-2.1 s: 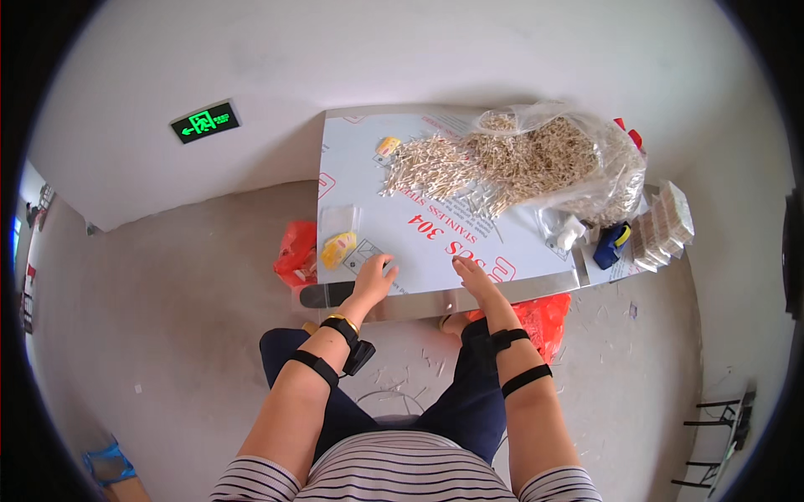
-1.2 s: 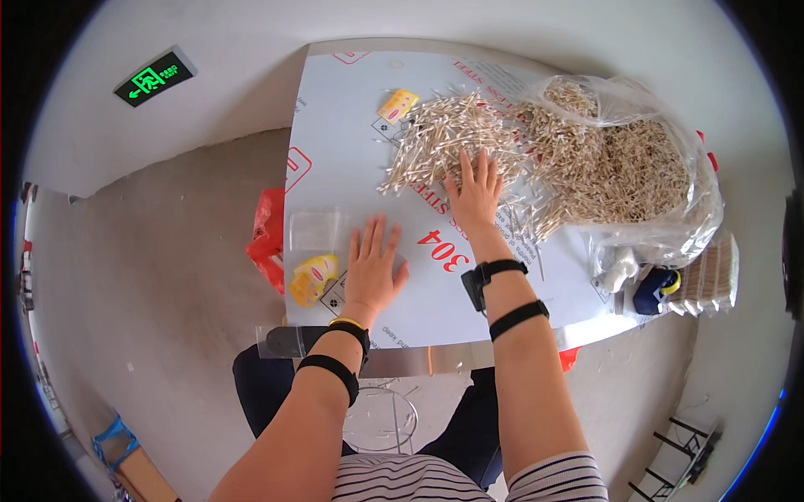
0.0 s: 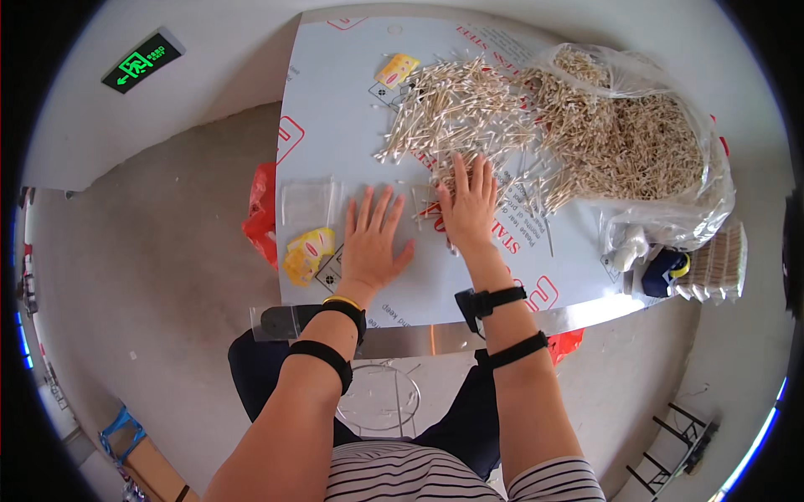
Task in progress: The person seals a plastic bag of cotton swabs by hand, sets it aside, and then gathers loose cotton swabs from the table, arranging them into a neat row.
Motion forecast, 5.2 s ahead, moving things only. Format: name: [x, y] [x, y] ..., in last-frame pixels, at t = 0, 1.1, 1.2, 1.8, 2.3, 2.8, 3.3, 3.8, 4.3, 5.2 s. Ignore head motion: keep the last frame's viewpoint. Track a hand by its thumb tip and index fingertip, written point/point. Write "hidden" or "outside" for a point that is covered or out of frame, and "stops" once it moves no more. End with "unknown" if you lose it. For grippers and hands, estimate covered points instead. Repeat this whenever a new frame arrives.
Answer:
small bunch of cotton swabs: [446, 195] [437, 209] stops
single cotton swab: hidden hidden hidden [427, 155] [514, 193] [569, 291] [588, 350] hidden hidden hidden
single cotton swab: hidden hidden hidden hidden hidden hidden hidden hidden [430, 242] [415, 235]
right hand: [442, 185]/[461, 154] [453, 180]/[449, 171] [449, 179]/[445, 170] [442, 168]/[439, 162] [508, 202]/[510, 199] [565, 300]/[562, 300] [588, 343]/[583, 345] [467, 265]/[465, 244] [451, 251]/[454, 243] [432, 242]/[433, 237]

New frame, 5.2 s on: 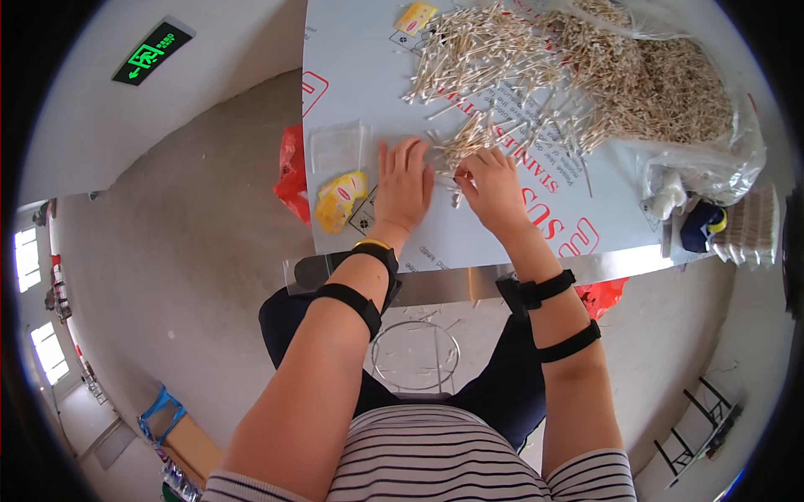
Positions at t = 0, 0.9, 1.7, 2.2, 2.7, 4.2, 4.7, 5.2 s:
small bunch of cotton swabs: [467, 143] [467, 143] [467, 143] [467, 143] [467, 143] [454, 196] stops
single cotton swab: [445, 174] [508, 498] [609, 354] hidden hidden hidden hidden hidden
right hand: [463, 181]/[464, 176] [550, 494]/[554, 491] [611, 356]/[617, 349] [586, 316]/[587, 305] [509, 235]/[511, 219] [502, 176]/[501, 172] [477, 180]/[474, 174] [479, 185]/[473, 178]

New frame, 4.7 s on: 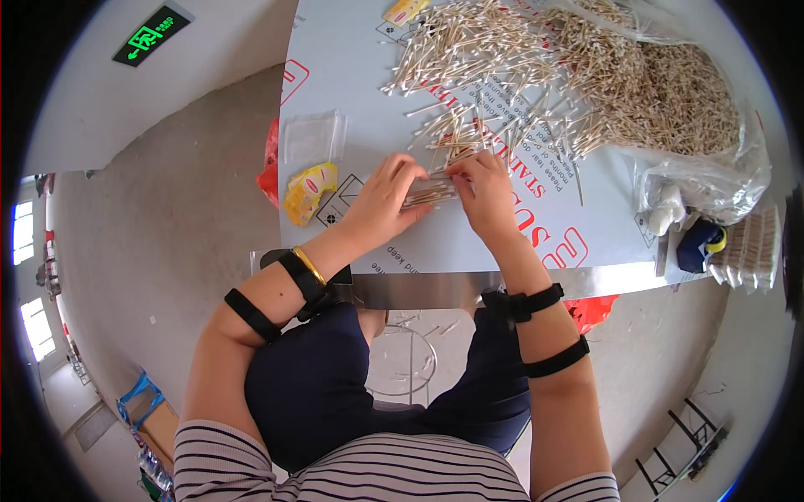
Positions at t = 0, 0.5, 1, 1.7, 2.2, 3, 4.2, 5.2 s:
small bunch of cotton swabs: [428, 192] [428, 197] [428, 197] [428, 197] [428, 197] [428, 197] [436, 181] [442, 181]
left hand: [426, 203]/[423, 182] [420, 191]/[417, 184] [425, 187]/[420, 180] [425, 183]/[420, 174] [416, 161]/[411, 158] [417, 176]/[422, 162] [446, 228]/[437, 165] [444, 223]/[444, 167]
right hand: [459, 180]/[456, 173] [460, 185]/[455, 177] [454, 186]/[452, 178] [465, 214]/[465, 209] [476, 181]/[471, 171] [474, 175]/[467, 140] [461, 175]/[484, 134] [471, 218]/[478, 175]

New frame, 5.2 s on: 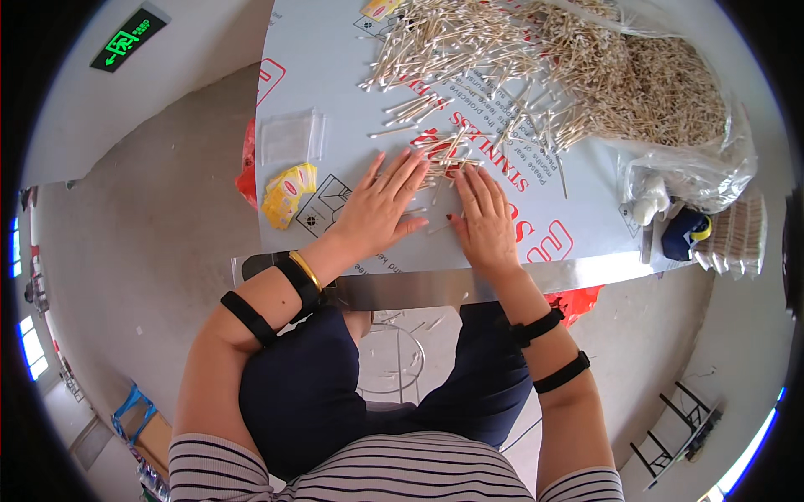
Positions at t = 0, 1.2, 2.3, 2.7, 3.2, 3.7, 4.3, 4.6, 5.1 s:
small bunch of cotton swabs: [425, 179] [421, 194] [415, 189] [418, 192] [416, 191] [416, 191] [414, 196] [415, 196] [424, 185]
left hand: [427, 221]/[425, 164] [416, 237]/[419, 177] [411, 213]/[409, 163] [424, 238]/[412, 174] [423, 239]/[407, 172] [416, 240]/[405, 174] [414, 239]/[408, 177] [416, 236]/[416, 178] [428, 225]/[416, 162]
right hand: [454, 214]/[460, 171] [437, 167]/[448, 124] [450, 212]/[454, 168] [455, 221]/[458, 179] [457, 223]/[459, 181] [446, 215]/[441, 178] [462, 171]/[463, 166] [440, 177]/[436, 166] [480, 206]/[486, 186]

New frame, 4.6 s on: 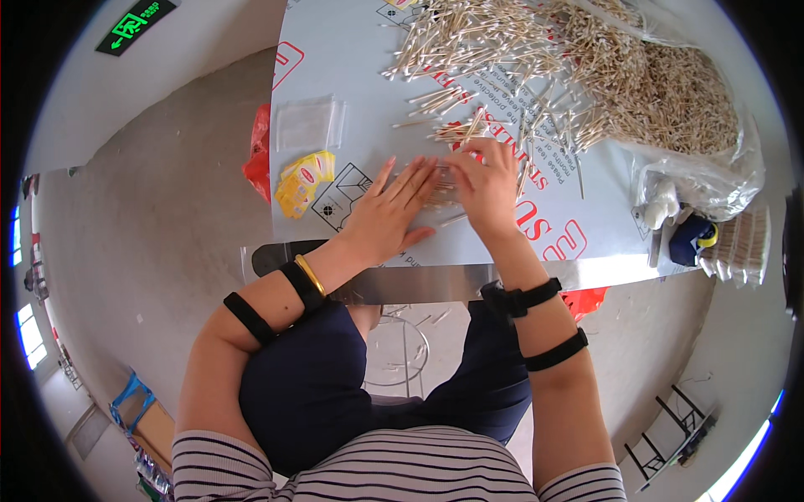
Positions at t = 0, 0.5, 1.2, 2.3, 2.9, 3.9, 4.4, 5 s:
left hand: [434, 230]/[437, 170] [446, 219]/[437, 154] [426, 203]/[446, 159] [438, 203]/[447, 155] [428, 224]/[440, 157] [419, 215]/[388, 154] [435, 227]/[406, 159] [433, 219]/[408, 152]
right hand: [460, 171]/[457, 159] [498, 202]/[506, 182] [474, 176]/[480, 169] [476, 248]/[494, 206] [472, 264]/[468, 243] [461, 210]/[495, 172] [442, 216]/[478, 174] [424, 203]/[450, 154]

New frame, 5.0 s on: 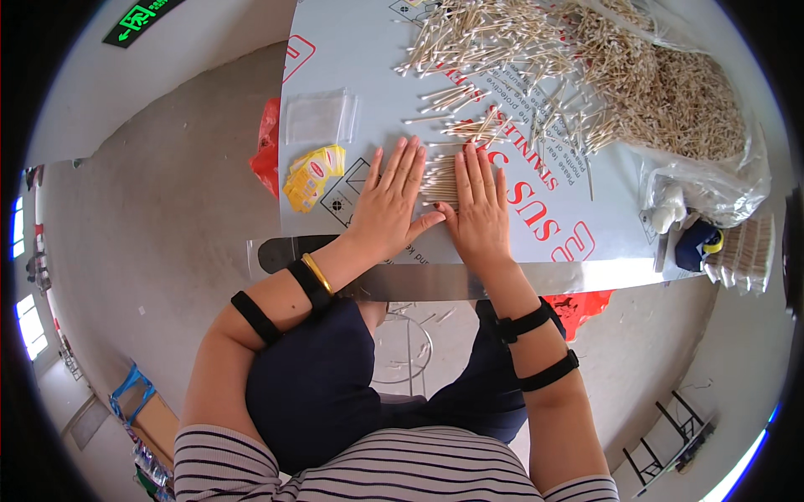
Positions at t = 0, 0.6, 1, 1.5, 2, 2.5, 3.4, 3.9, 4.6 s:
left hand: [444, 216]/[420, 149] [452, 219]/[431, 149] [443, 230]/[442, 168] [439, 221]/[418, 156] [450, 225]/[425, 155] [450, 229]/[446, 163] unknown
right hand: [434, 200]/[462, 151] [433, 197]/[461, 149] [430, 202]/[458, 153] [430, 202]/[457, 153] [435, 200]/[456, 156] [446, 197]/[463, 155] [469, 200]/[491, 163] [456, 211]/[485, 171] [460, 210]/[489, 174]

